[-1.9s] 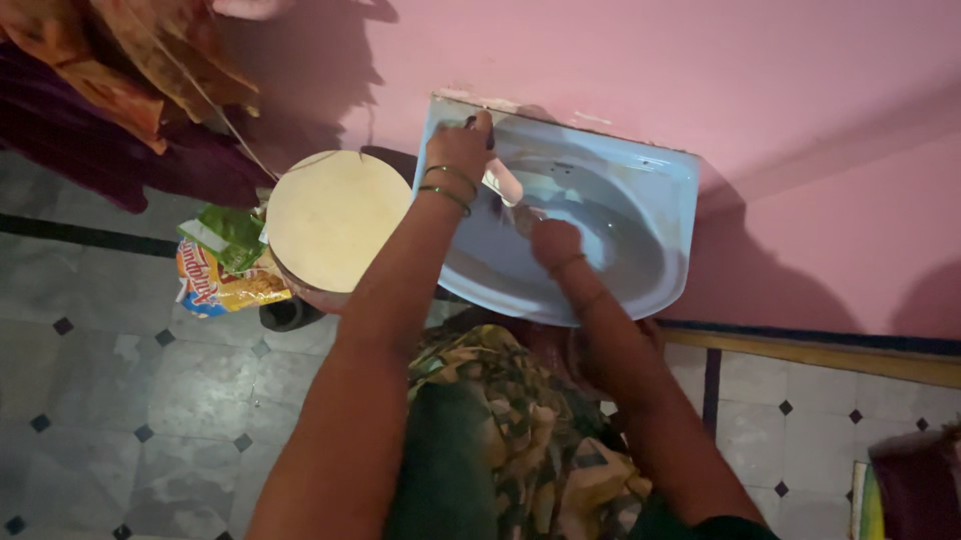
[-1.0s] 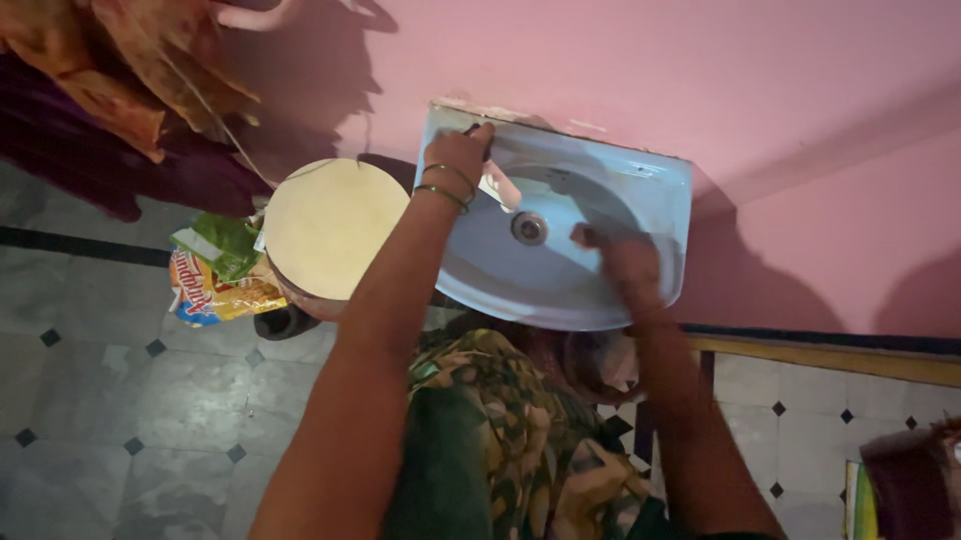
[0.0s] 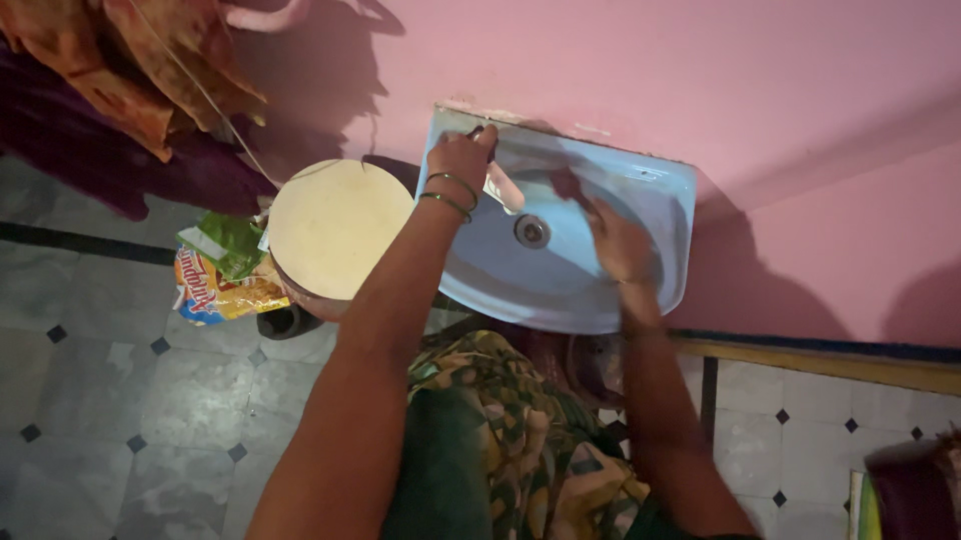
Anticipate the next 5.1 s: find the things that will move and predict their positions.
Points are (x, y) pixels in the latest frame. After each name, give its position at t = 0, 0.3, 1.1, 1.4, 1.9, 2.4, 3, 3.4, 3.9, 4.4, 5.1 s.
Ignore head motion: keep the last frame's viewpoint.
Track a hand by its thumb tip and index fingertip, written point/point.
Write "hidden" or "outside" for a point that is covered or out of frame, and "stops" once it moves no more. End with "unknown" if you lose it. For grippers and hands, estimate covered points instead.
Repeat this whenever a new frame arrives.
dark red scrub brush with handle: (587, 208) (581, 180) (528, 156) (681, 211) (527, 183) (689, 245) (559, 330) (478, 240) (559, 245) (560, 235) (547, 250)
left hand: (479, 160)/(484, 137) (481, 158)/(481, 121) (468, 160)/(473, 126) (475, 165)/(471, 120) (479, 168)/(468, 120) (478, 153)/(480, 131) (493, 160)/(488, 126) (494, 154)/(480, 132) (499, 162)/(487, 130) (492, 164)/(484, 127) (484, 150)/(486, 138)
right hand: (590, 216)/(592, 199) (591, 190)/(581, 173) (535, 175)/(529, 147) (645, 218)/(649, 200) (532, 193)/(526, 175) (692, 252)/(696, 259) (567, 356)/(567, 325) (484, 261)/(477, 234) (563, 252)/(554, 247) (560, 241)/(556, 233) (549, 251)/(550, 256)

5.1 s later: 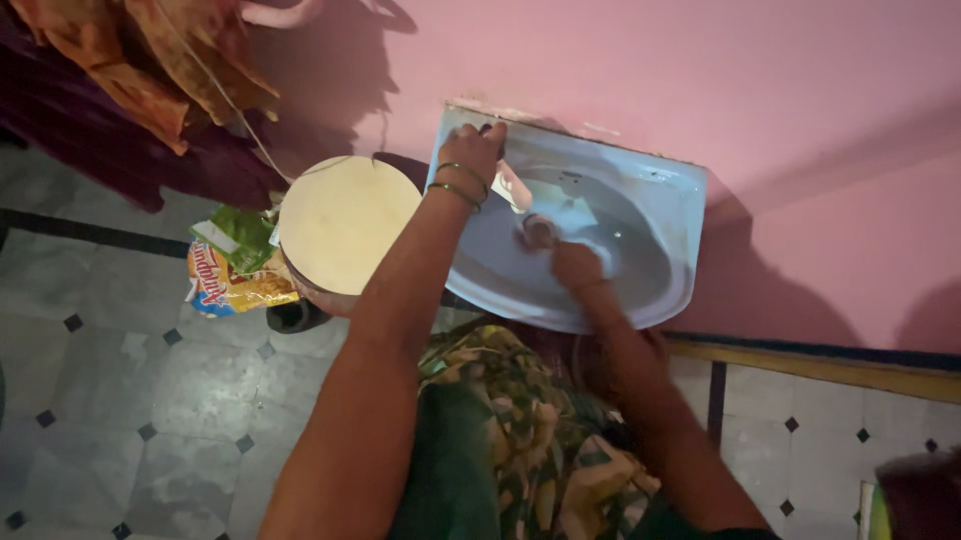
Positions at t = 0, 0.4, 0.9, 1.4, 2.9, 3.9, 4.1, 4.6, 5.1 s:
dark red scrub brush with handle: (553, 247) (633, 267) (528, 254) (505, 254) (662, 212) (695, 207) (580, 198) (696, 240) (633, 332)
left hand: (491, 148)/(493, 136) (487, 151)/(490, 141) (487, 151)/(492, 138) (487, 156)/(490, 141) (491, 166)/(468, 124) (494, 166)/(470, 121) (491, 165)/(473, 117) (486, 158)/(490, 127) (499, 163)/(496, 126)
right hand: (554, 248)/(556, 254) (611, 270)/(600, 267) (528, 257)/(526, 254) (515, 265)/(502, 251) (650, 213)/(645, 191) (689, 211)/(694, 188) (584, 209)/(582, 188) (695, 247)/(695, 249) (629, 355)/(637, 326)

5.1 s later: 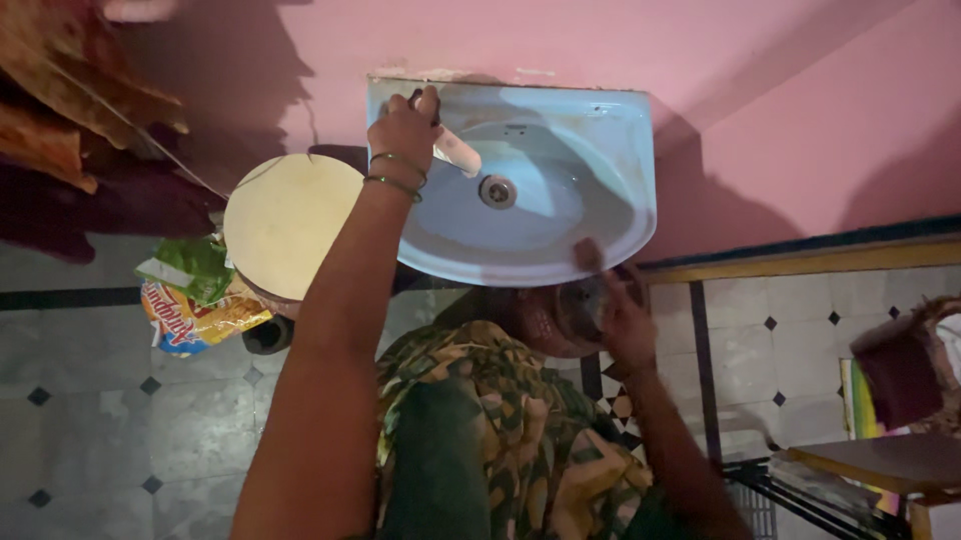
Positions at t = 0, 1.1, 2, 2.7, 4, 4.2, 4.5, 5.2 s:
dark red scrub brush with handle: (604, 280) (461, 237) (588, 227) (573, 207) (591, 219) (531, 192) (473, 228) (510, 144)
left hand: (439, 130)/(427, 90) (444, 124)/(428, 102) (430, 132)/(418, 105) (429, 134)/(412, 103) (415, 130)/(417, 109) (420, 133)/(415, 105) (418, 127)/(419, 111) (419, 130)/(416, 115)
right hand: (604, 304)/(607, 274) (472, 236)/(466, 227) (549, 231)/(547, 232) (551, 204)/(562, 199) (589, 211)/(597, 209) (536, 205)/(526, 198) (486, 229)/(469, 225) (522, 157)/(506, 139)

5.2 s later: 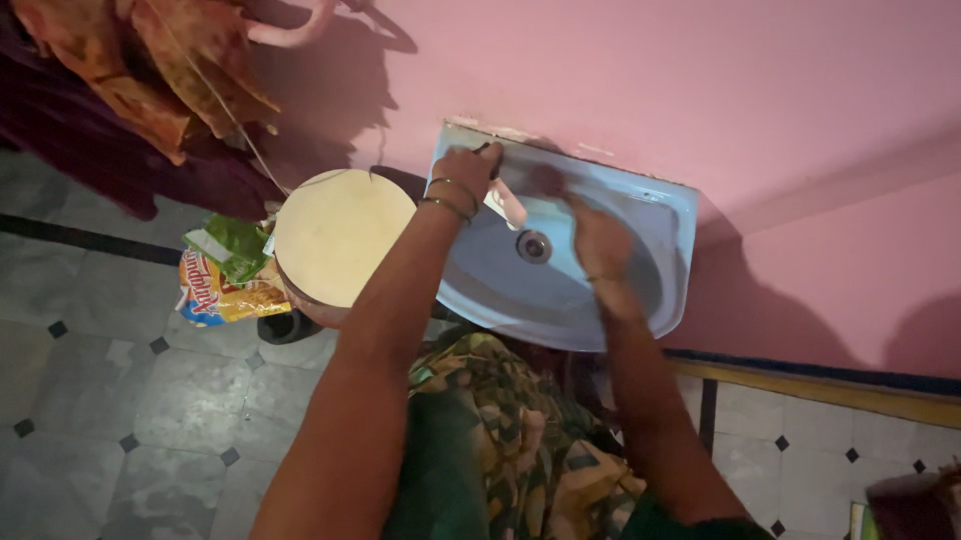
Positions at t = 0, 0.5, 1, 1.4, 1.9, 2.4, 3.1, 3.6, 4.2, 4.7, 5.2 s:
dark red scrub brush with handle: (571, 199) (575, 209) (687, 214) (587, 202) (699, 281) (559, 324) (587, 289) (571, 252) (584, 269) stops
left hand: (492, 170)/(492, 157) (492, 168)/(496, 154) (502, 171)/(498, 134) (497, 173)/(496, 138) (504, 177)/(499, 144) (507, 175)/(504, 137) (499, 170)/(495, 138) (488, 176)/(490, 133) (521, 211)/(515, 210) (549, 227)/(541, 227) (531, 225)/(527, 222)
right hand: (580, 214)/(568, 195) (575, 225)/(572, 211) (661, 231)/(656, 208) (579, 217)/(576, 198) (686, 295)/(689, 289) (549, 351)/(548, 317) (569, 292)/(555, 286) (572, 269)/(565, 254) (526, 200)/(516, 203) (554, 183)/(549, 187) (557, 165)/(547, 158)

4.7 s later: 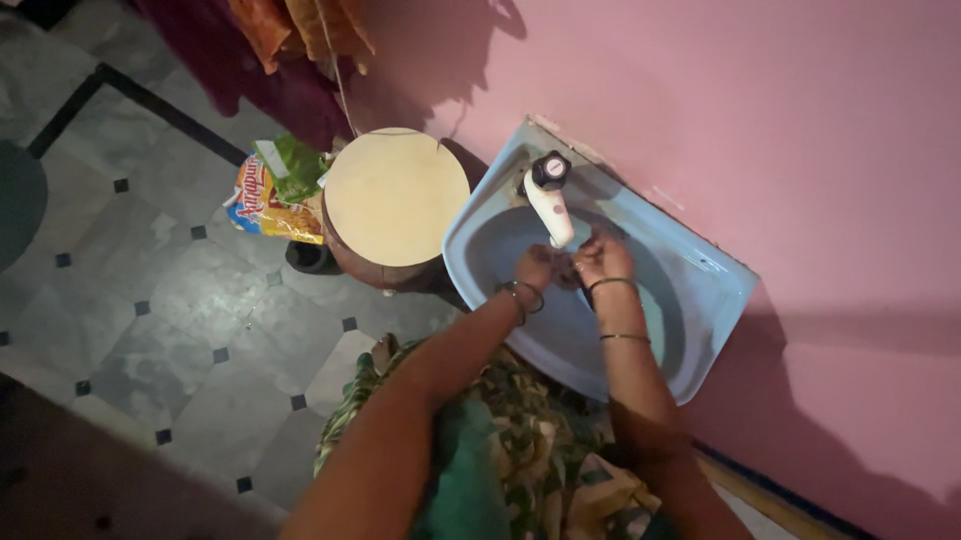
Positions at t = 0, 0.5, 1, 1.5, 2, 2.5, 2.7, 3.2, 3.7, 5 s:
dark red scrub brush with handle: (587, 297) (587, 297) (587, 297) (587, 297) (587, 297) (611, 305) (600, 301) (547, 281) (613, 311) (621, 300)
black tap knob: (551, 171) (551, 171) (551, 171) (551, 171) (594, 176) (591, 173) (581, 165) (564, 162) (559, 163) (568, 171)
left hand: (573, 256)/(565, 253) (556, 249)/(553, 245) (544, 245)/(538, 243) (539, 205)/(543, 189) (600, 203)/(598, 163) (586, 201)/(595, 187) (574, 195)/(583, 177) (556, 190)/(571, 159) (554, 184)/(574, 162) (586, 201)/(596, 188)
right hand: (593, 216)/(588, 218) (602, 199)/(594, 190) (541, 233)/(541, 227) (548, 265)/(548, 288) (692, 242)/(683, 227) (617, 328)/(622, 320) (606, 315)/(606, 316) (561, 303)/(556, 293) (615, 322)/(612, 310) (628, 293)/(636, 283)

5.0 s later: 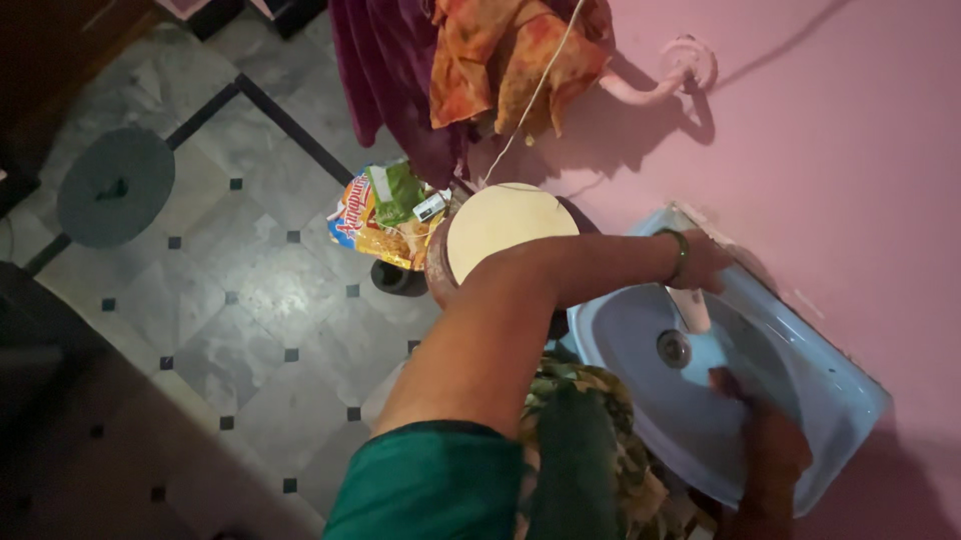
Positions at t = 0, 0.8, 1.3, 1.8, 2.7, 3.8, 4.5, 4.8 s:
dark red scrub brush with handle: (748, 402) (697, 419) (619, 354) (729, 362) (699, 299) (807, 475) (606, 376) (659, 397)
black tap knob: (703, 261) (693, 259) (680, 252) stops
left hand: (702, 291)/(713, 280) (681, 283)/(701, 272) (669, 270)/(681, 244) (656, 265)/(672, 250) (656, 264)/(675, 247) (653, 280)/(673, 246) (656, 273)/(676, 242) (660, 270)/(675, 240)
right hand: (729, 393)/(738, 386) (697, 424)/(689, 417) (629, 375)/(625, 362) (728, 372)/(732, 356) (697, 316)/(705, 297) (798, 498)/(809, 479) (608, 404)/(611, 373) (661, 409)/(651, 391)

